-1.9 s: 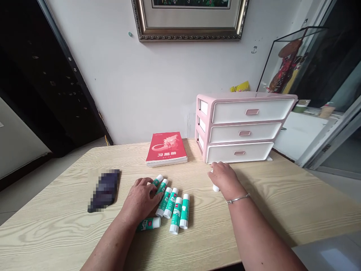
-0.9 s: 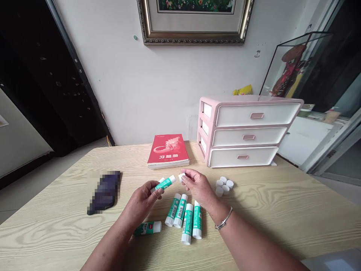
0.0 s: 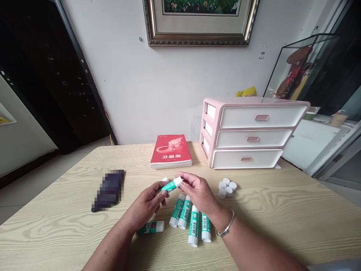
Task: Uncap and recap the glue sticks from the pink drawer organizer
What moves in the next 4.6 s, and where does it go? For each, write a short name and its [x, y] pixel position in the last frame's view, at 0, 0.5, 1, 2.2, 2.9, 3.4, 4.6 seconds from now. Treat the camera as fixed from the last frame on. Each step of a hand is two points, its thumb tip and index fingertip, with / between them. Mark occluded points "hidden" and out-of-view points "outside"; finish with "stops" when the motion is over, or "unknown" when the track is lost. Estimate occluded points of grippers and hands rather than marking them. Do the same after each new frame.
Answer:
green and white glue stick: [169, 187] [162, 197] [146, 194] [172, 197] stops
green and white glue stick: [151, 227] [151, 227] [151, 227] [151, 227] [151, 227] [152, 226] [168, 197]
white glue stick cap: [178, 181] [170, 189] [152, 187] [178, 188] stops
white glue stick cap: [222, 193] [222, 193] [222, 193] [222, 193] [218, 190] [207, 184] [176, 189]
left hand: [169, 189]/[171, 186] [165, 188]/[167, 201] [155, 183]/[149, 199] [153, 185]/[151, 182] [158, 210]/[154, 210] [147, 234]/[153, 226] [171, 200]/[175, 203]
right hand: [179, 183]/[175, 176] [172, 195]/[168, 179] [197, 171]/[193, 169] unknown

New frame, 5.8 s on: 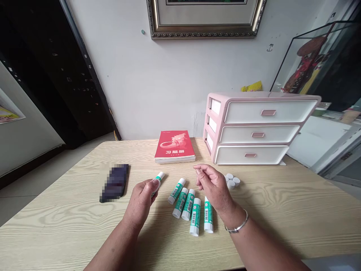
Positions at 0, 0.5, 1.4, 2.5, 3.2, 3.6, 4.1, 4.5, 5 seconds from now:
green and white glue stick: [153, 192] [166, 187] [167, 184] stops
green and white glue stick: [180, 202] [180, 202] [182, 199] [183, 203] [179, 189] [179, 190] [171, 195] [154, 193] [158, 190]
white glue stick cap: [156, 184] [171, 183] [171, 178] stops
white glue stick cap: hidden hidden [221, 175] [215, 175] [190, 177] [184, 183] [175, 190] [156, 184] [161, 184]
left hand: [156, 180]/[153, 198] [167, 185]/[166, 182] [180, 202]/[173, 212] [186, 208]/[181, 215] [179, 194]/[178, 197] [180, 195]/[181, 193] [175, 187]/[173, 203] [157, 179]/[156, 200] [165, 182]/[162, 198]
right hand: [198, 170]/[193, 169] [199, 169]/[194, 168] [222, 175]/[221, 171] [219, 179]/[213, 175] [191, 179]/[189, 172] [186, 184]/[183, 178] [185, 186]/[181, 175] [199, 171]/[197, 170] [202, 170]/[199, 168]

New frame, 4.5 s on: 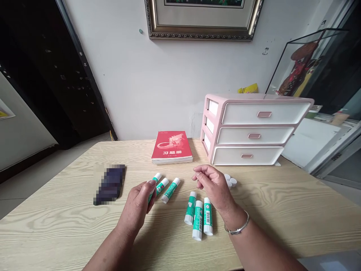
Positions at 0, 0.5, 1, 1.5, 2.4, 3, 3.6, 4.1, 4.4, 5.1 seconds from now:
green and white glue stick: [151, 195] [155, 192] [160, 192] [160, 195] [164, 193] [153, 203] stops
green and white glue stick: [191, 208] [191, 208] [191, 208] [191, 208] [191, 208] [194, 204] [186, 197] [184, 194] stops
white glue stick cap: [152, 185] [160, 186] [163, 187] [162, 190] [166, 191] [161, 191] stops
white glue stick cap: [229, 184] [229, 184] [229, 184] [229, 184] [215, 178] [227, 174] [216, 176] [213, 179] [211, 177] [190, 184]
left hand: [154, 180]/[153, 202] [162, 183]/[159, 199] [163, 194]/[158, 193] [160, 197]/[158, 198] [173, 202]/[177, 194] [191, 206]/[189, 198] [186, 201]/[184, 202] [188, 195]/[185, 202] [187, 197]/[186, 202] [182, 200]/[183, 203]
right hand: [196, 172]/[194, 171] [199, 171]/[196, 169] [219, 169]/[217, 167] [224, 172]/[222, 169] [213, 180]/[210, 180] [226, 176]/[225, 178] [216, 179]/[215, 177] [215, 182]/[213, 179] [208, 177]/[208, 177] [188, 183]/[185, 179]

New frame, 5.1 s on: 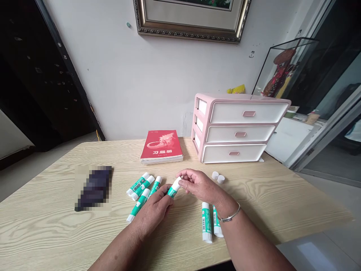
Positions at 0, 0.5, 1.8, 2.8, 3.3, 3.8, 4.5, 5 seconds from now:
green and white glue stick: [172, 191] [169, 196] [170, 195] [162, 186] stops
green and white glue stick: [206, 222] [206, 222] [206, 222] [193, 212] [176, 192] [173, 184] [167, 198] [161, 202]
white glue stick cap: [177, 183] [173, 189] [174, 190] [162, 184] stops
white glue stick cap: [215, 175] [215, 175] [215, 175] [201, 173] [188, 171] [182, 174] [172, 188] [165, 192]
left hand: [171, 199]/[173, 203] [172, 190]/[174, 203] [172, 194]/[165, 202] [200, 235]/[197, 220] [173, 191]/[173, 195] [170, 186]/[172, 186] [171, 186]/[173, 202] unknown
right hand: [177, 182]/[175, 178] [174, 188]/[168, 184] [217, 162]/[217, 163] [200, 175]/[198, 173] [191, 171]/[188, 168] [184, 172]/[182, 169] [171, 191]/[168, 186] [183, 176]/[180, 173]

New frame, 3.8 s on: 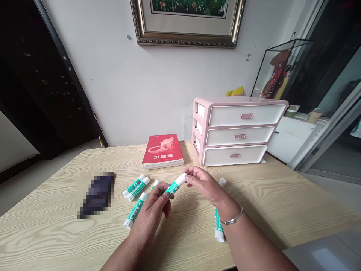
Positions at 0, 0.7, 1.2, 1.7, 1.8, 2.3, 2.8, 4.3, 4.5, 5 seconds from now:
green and white glue stick: [173, 188] [167, 203] [162, 207] [156, 211] [156, 209] [155, 211] [173, 203] [161, 205] stops
green and white glue stick: [218, 224] [218, 224] [218, 224] [218, 224] [218, 224] [218, 224] [218, 224] [206, 211] [200, 207] [186, 202]
white glue stick cap: [182, 178] [172, 193] [165, 197] [159, 200] [159, 199] [156, 200] [176, 200] [167, 194] stops
white glue stick cap: [222, 182] [222, 182] [222, 182] [222, 182] [222, 182] [221, 183] [220, 183] [199, 165] [196, 168] [193, 170]
left hand: [171, 191]/[173, 190] [172, 191]/[174, 207] unknown
right hand: [185, 176]/[183, 173] [171, 196]/[168, 190] [184, 180]/[180, 177] [193, 167]/[191, 171] [192, 167]/[191, 173] [195, 165]/[193, 169] [221, 177]/[219, 170] [199, 160]/[201, 156] [197, 162]/[198, 159] [194, 163]/[192, 163]

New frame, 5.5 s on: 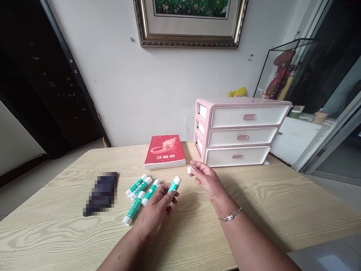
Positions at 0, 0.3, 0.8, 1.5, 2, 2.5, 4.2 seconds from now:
green and white glue stick: [172, 190] [173, 191] [174, 192] [166, 202] [158, 205] [159, 204] [180, 204]
white glue stick cap: [190, 170] [183, 176] [180, 181] [172, 190] [162, 192] [162, 192] [180, 189]
left hand: [175, 189]/[177, 192] [176, 192]/[177, 192] [178, 193]/[180, 195] [170, 186]/[173, 195] [162, 186]/[162, 210] [163, 187]/[164, 211] [150, 183]/[149, 184]
right hand: [191, 168]/[190, 163] [184, 175]/[181, 166] [183, 179]/[178, 169] [175, 189]/[171, 175] [180, 181]/[177, 180] [175, 187]/[172, 186] [193, 181]/[192, 175]

